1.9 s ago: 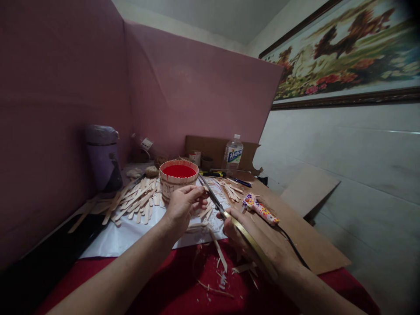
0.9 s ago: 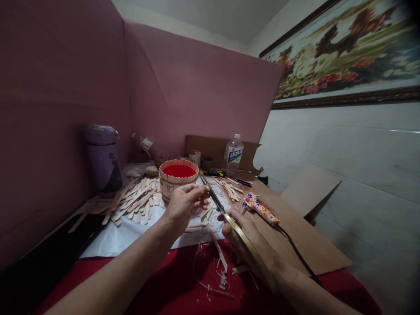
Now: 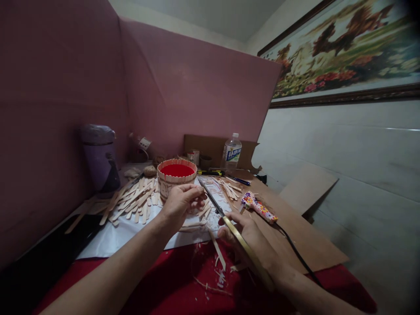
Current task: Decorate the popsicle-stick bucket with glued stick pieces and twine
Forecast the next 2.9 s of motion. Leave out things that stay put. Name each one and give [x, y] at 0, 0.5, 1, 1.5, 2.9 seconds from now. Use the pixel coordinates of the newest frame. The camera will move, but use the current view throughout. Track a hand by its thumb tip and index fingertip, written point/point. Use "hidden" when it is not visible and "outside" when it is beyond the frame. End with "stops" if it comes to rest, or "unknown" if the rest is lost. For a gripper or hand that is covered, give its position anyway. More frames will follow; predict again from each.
right hand: [214, 230]/[221, 230] [225, 216]/[229, 234] [223, 220]/[228, 235] [219, 231]/[224, 237] [211, 227]/[215, 229]

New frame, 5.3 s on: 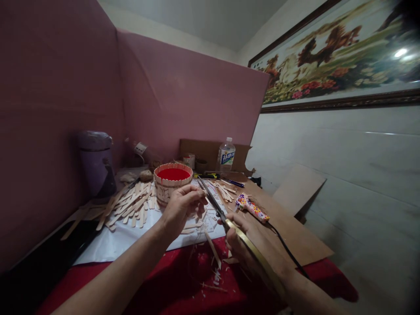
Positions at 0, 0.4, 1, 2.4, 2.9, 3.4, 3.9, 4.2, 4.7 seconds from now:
gold-handled scissors: hidden hidden [234, 196] [231, 220] [225, 221] stops
small wooden stick piece: [204, 193] [204, 193] [214, 205] [207, 196] [203, 193] [201, 195] stops
left hand: [206, 192]/[203, 196] [207, 193]/[203, 198] [215, 200]/[215, 206] [213, 193]/[205, 200] [208, 192]/[202, 198] [206, 192]/[201, 198] stops

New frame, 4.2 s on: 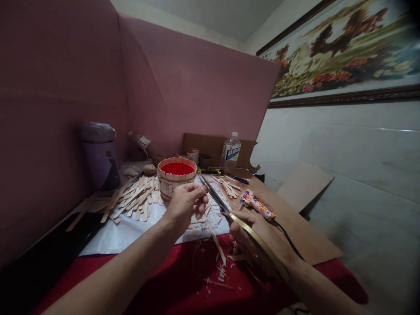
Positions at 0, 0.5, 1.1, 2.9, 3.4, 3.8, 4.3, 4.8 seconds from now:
gold-handled scissors: [232, 217] [230, 217] [231, 220] hidden [223, 220] [226, 216] stops
left hand: [211, 186]/[206, 194] [208, 188]/[205, 195] [208, 188]/[205, 193] [212, 186]/[208, 193] [212, 188]/[209, 194] [218, 192]/[214, 200] [216, 191]/[212, 201] [213, 189]/[210, 200]

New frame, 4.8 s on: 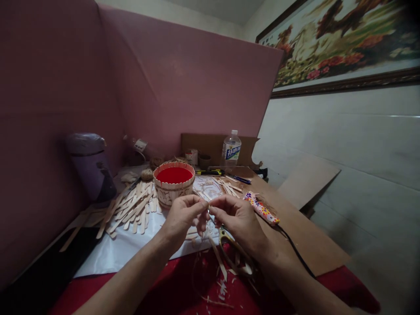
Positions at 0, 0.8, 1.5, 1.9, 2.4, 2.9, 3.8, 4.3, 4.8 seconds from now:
small wooden stick piece: [207, 200] [208, 199] [208, 199] [210, 198] [210, 199] [208, 198] [208, 200] [196, 200] hidden
left hand: [210, 201]/[208, 212] [210, 199]/[207, 207] [211, 203]/[212, 206] [210, 206]/[214, 210] [213, 201]/[211, 214] [211, 202]/[208, 214] [208, 198]/[204, 209] [191, 186]/[188, 196] [163, 174]/[165, 175]
right hand: [210, 207]/[208, 209] [213, 199]/[212, 203] [213, 201]/[212, 210] [215, 209]/[218, 213] [215, 204]/[218, 213] [211, 203]/[216, 214] [220, 205]/[219, 208] [235, 242]/[235, 238] unknown

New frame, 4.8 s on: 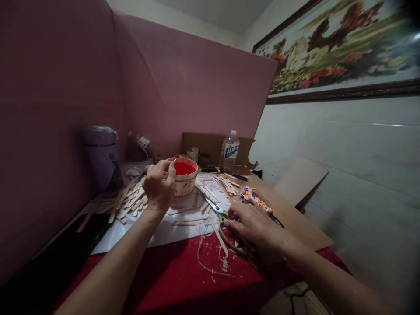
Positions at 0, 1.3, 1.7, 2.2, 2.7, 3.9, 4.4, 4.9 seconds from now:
popsicle-stick bucket with red lining: [180, 178] [182, 185] stops
floral hot glue gun: [255, 199] hidden [222, 188] [211, 196] [212, 190] stops
left hand: [172, 165]/[173, 167] [177, 165]/[177, 171] [175, 160]/[175, 168] [174, 159]/[174, 166] [169, 156]/[170, 163] [167, 158]/[166, 165] stops

